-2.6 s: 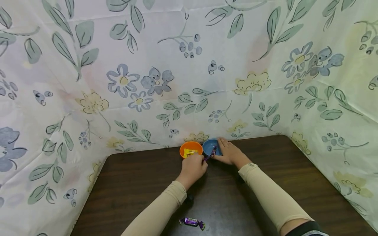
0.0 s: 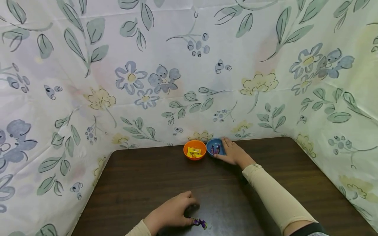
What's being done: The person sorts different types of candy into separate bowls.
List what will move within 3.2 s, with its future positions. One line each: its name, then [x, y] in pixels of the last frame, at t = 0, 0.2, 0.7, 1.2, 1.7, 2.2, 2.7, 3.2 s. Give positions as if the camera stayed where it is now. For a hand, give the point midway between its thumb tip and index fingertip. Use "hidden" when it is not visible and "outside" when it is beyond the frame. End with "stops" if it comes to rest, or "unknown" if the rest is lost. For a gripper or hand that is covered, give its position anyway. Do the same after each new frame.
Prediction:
purple wrapped candy: [195, 222] [195, 220] [196, 221] [198, 215] [202, 194] [206, 174] [209, 154] hidden
left hand: [197, 216] [198, 220] [198, 227] [199, 219] [203, 197] [208, 176] [211, 157] [216, 143]

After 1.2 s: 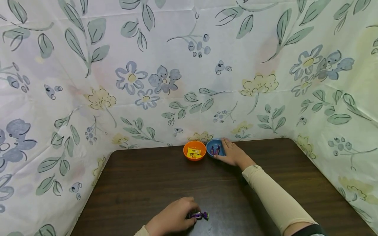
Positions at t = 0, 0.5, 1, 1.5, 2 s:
purple wrapped candy: [197, 216] [202, 194] [206, 175] [209, 155] hidden
left hand: [199, 220] [203, 198] [208, 177] [211, 158] [216, 143]

